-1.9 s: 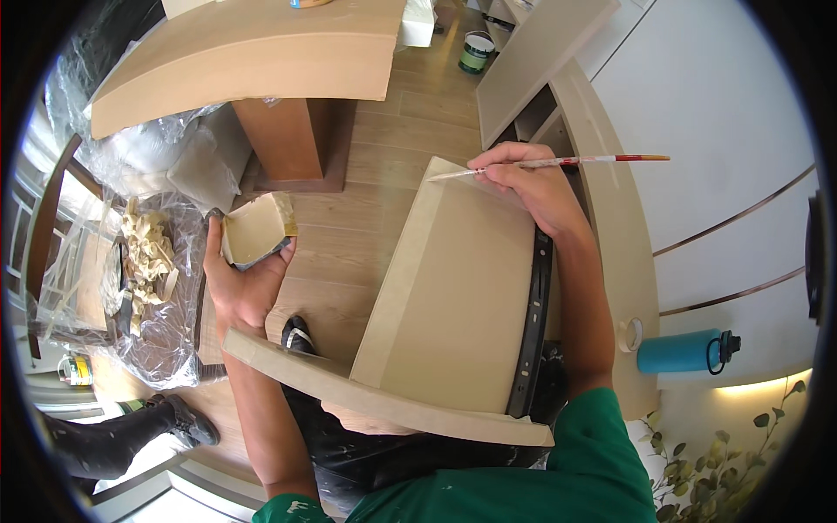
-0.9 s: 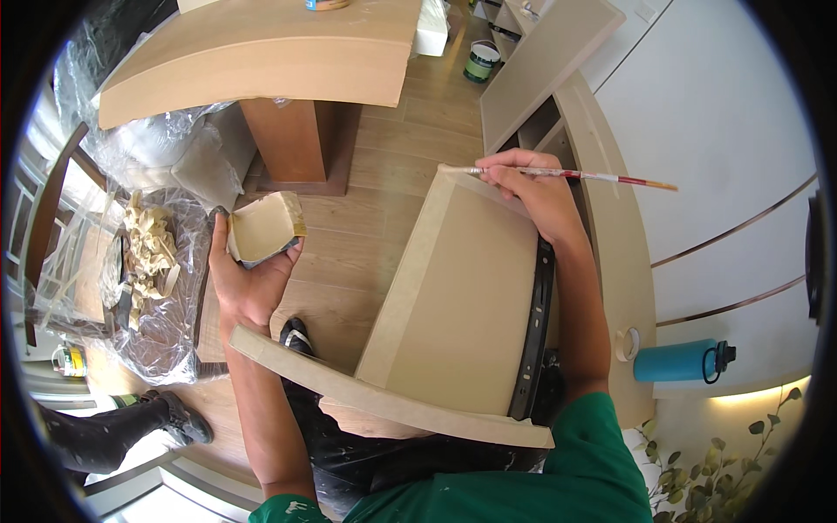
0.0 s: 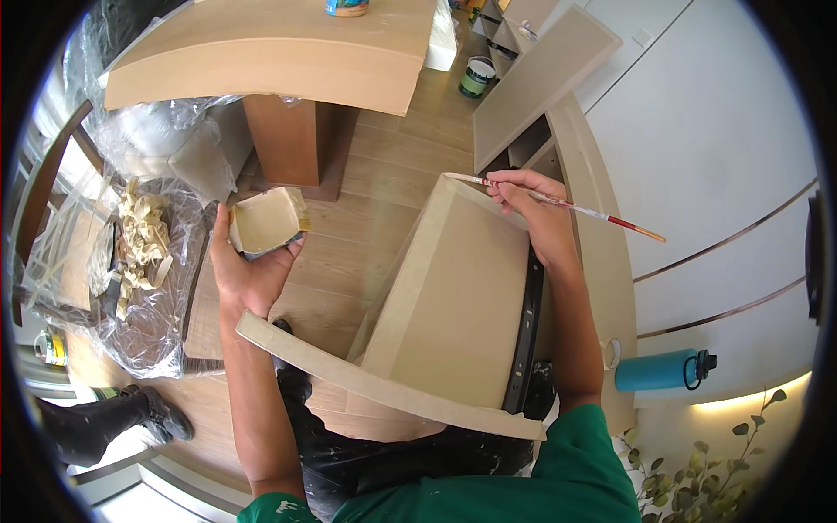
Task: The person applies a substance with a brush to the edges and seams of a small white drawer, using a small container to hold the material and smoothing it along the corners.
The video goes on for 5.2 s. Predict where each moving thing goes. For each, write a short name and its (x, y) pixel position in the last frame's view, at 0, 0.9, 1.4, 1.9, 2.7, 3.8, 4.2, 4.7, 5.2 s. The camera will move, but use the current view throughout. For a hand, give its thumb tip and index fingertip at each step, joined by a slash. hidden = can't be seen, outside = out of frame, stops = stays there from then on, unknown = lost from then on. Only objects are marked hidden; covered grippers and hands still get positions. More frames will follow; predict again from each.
thin red-handled paintbrush: (560, 203) (560, 188) (561, 180) (559, 177) (565, 179) (564, 176) (565, 173) (553, 173) (558, 181)

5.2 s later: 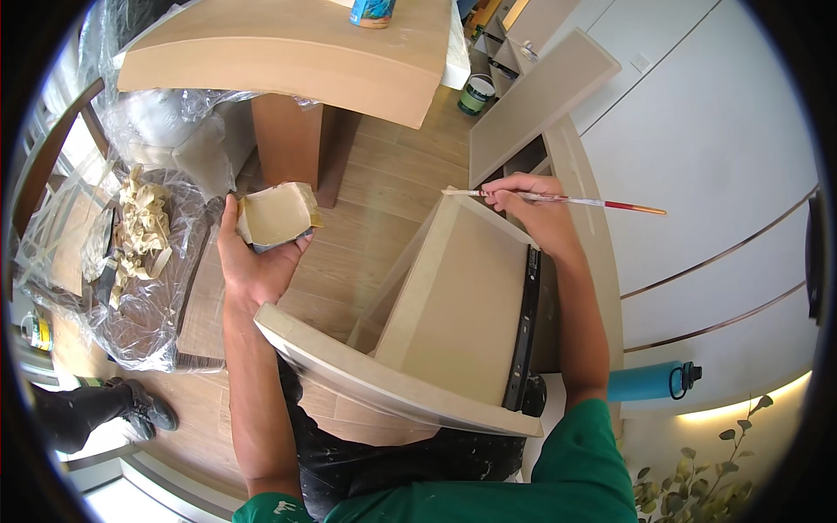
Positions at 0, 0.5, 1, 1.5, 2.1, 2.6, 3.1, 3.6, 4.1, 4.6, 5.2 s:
thin red-handled paintbrush: (557, 199) (560, 210) (566, 202) (571, 193) (570, 184) (415, 135) (427, 141) (449, 153) (490, 154) (558, 233) (552, 238)
left hand: (231, 196)/(271, 185) (233, 196)/(275, 184) (237, 193)/(271, 184) (234, 192)/(274, 179) (223, 195)/(268, 179) (238, 190)/(287, 170) (238, 188)/(292, 170) (241, 188)/(296, 172) (230, 187)/(283, 174) (232, 188)/(269, 172) (227, 188)/(270, 176)
right hand: (495, 195)/(487, 187) (496, 210)/(485, 204) (500, 200)/(491, 196) (510, 186)/(502, 180) (516, 167)/(507, 163) (322, 178)/(323, 176) (350, 177)/(339, 170) (381, 187)/(368, 177) (431, 156)/(412, 158) (501, 233)/(491, 230) (486, 243)/(479, 235)

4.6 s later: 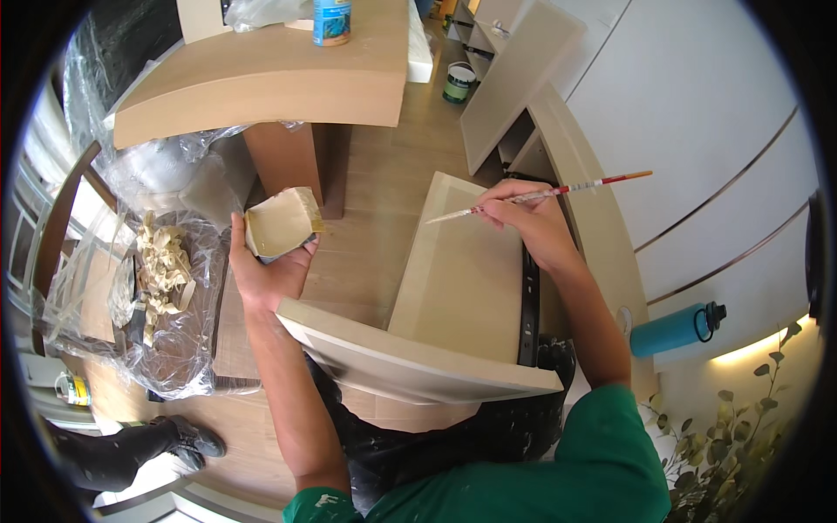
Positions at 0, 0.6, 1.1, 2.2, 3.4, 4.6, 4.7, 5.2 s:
thin red-handled paintbrush: (541, 194) (537, 200) (542, 193) (537, 168) (542, 164) (543, 194) (542, 198) (539, 165)
right hand: (488, 204)/(479, 204) (477, 216)/(469, 211) (476, 213)/(468, 209) (475, 190)/(468, 186) (476, 177)/(471, 172) (478, 220)/(470, 213) (477, 219)/(469, 212) (477, 180)/(471, 176)

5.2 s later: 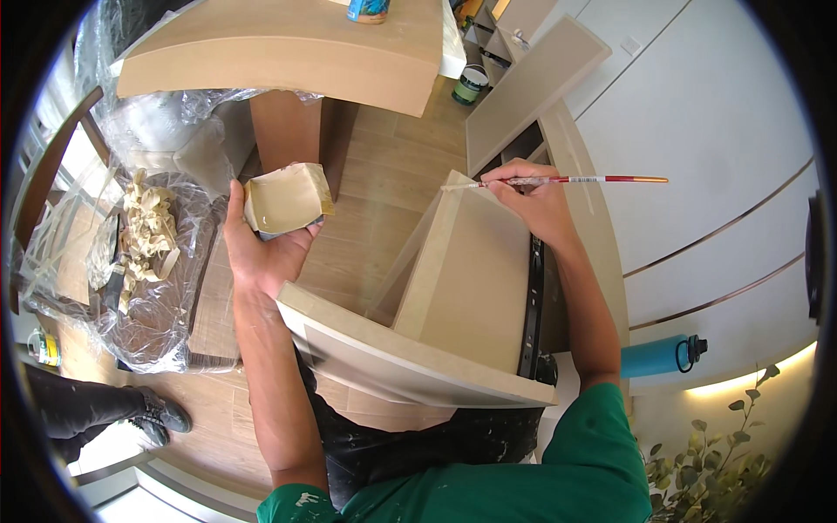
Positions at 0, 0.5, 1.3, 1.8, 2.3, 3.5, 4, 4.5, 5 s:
thin red-handled paintbrush: (556, 179) (559, 172) (421, 127) (448, 127) (469, 128) (552, 247) (540, 259) (555, 255) (562, 245)
small square container of beige paint: (288, 200) (289, 199) (305, 196) (299, 195) (293, 197) stops
left hand: (239, 181)/(281, 166) (238, 181)/(284, 164) (251, 173)/(307, 159) (246, 173)/(306, 159) (241, 175)/(299, 160) (237, 177)/(293, 161) stops
right hand: (491, 184)/(486, 179) (497, 169)/(492, 164) (335, 183)/(333, 175) (381, 161)/(373, 153) (384, 170)/(375, 159) (494, 260)/(489, 252) (484, 280)/(477, 272) (487, 268)/(481, 260) (486, 255)/(481, 246)

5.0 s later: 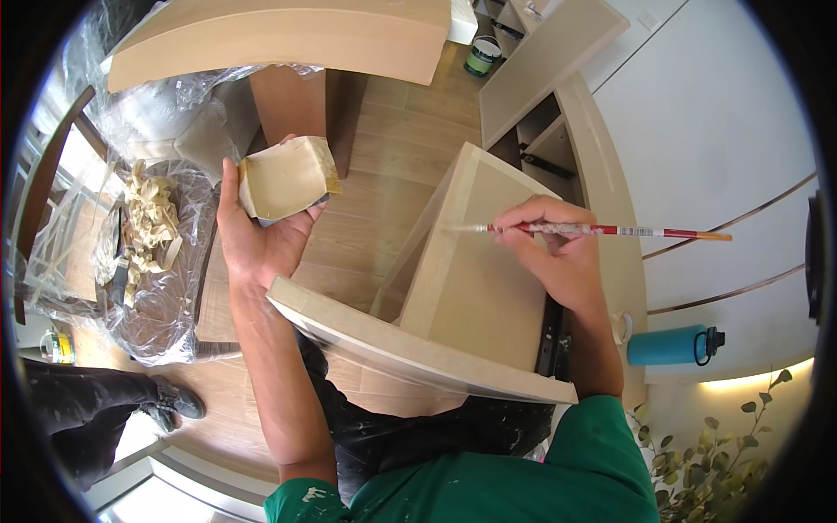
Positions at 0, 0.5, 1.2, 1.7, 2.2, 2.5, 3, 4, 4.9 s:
thin red-handled paintbrush: (588, 229) (591, 222) (590, 245) (556, 271) (529, 308) (527, 312) (524, 312) (529, 304) (526, 293)
right hand: (504, 237)/(499, 227) (508, 231)/(502, 220) (505, 252)/(497, 240) (501, 299)/(492, 286) (489, 323)/(484, 309) (488, 338)/(482, 316) (479, 331)/(474, 311) (487, 319)/(478, 296) (484, 309)/(474, 290)

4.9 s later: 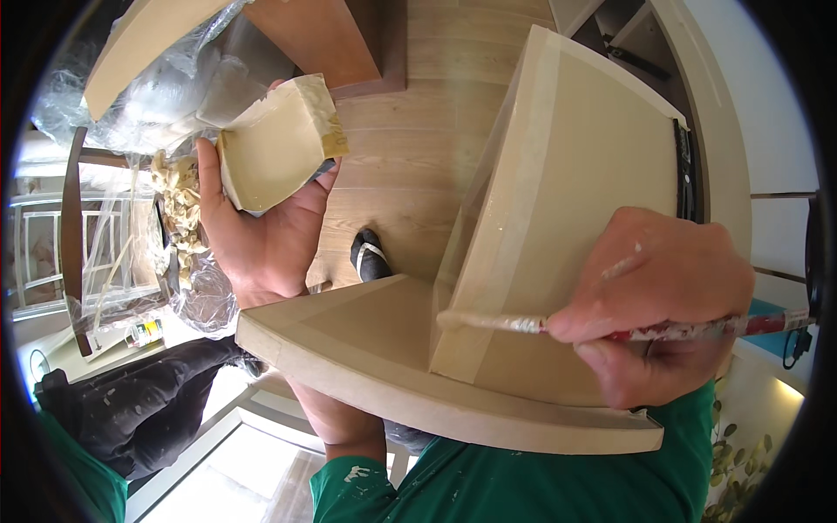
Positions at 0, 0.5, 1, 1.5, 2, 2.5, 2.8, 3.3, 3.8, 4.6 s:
thin red-handled paintbrush: (641, 331) (648, 371) (672, 312) (646, 376) (642, 330) (620, 354) (632, 340) (637, 354) (645, 356) (690, 338)
right hand: (572, 333)/(559, 327) (581, 360)/(565, 356) (603, 319)/(585, 298) (586, 356)/(566, 360) (599, 358)/(577, 338) (569, 367)/(561, 353) (576, 351)/(565, 338) (578, 358)/(560, 348) (580, 354)/(566, 350) (608, 329)/(588, 313)

